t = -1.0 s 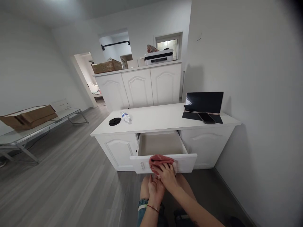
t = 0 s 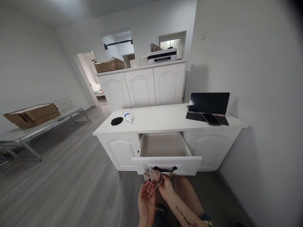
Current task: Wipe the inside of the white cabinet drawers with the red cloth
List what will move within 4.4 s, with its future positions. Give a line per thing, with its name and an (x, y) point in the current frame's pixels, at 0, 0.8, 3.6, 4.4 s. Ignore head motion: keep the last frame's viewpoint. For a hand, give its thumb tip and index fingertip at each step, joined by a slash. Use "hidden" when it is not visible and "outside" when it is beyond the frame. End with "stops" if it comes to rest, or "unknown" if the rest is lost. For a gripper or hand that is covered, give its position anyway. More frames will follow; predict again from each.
red patterned cloth: hidden (170, 164) outside (170, 216)
left hand: (145, 185)/(147, 182) (157, 169)/(159, 169) unknown

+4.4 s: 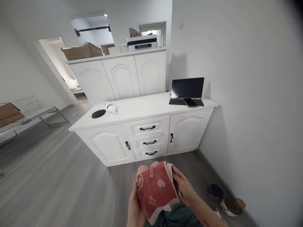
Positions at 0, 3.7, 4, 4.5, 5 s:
red patterned cloth: (156, 189) hidden hidden (173, 148) (153, 145)
white drawer with black handle: (150, 141) (150, 146) (151, 150) (153, 161) (152, 161)
left hand: (138, 178)/(143, 175) (150, 149)/(149, 149) (150, 154)/(150, 154) (154, 169)/(152, 168) (154, 171)/(154, 168)

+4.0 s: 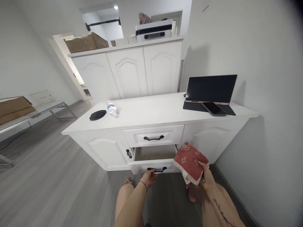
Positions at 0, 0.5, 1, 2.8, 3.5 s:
red patterned cloth: hidden (186, 169) (159, 160) (165, 154) (156, 172)
white drawer with black handle: (156, 164) (157, 179) (157, 179) hidden (160, 181)
left hand: (154, 169)/(154, 170) (158, 192)/(156, 189) (159, 194)/(159, 190) unknown

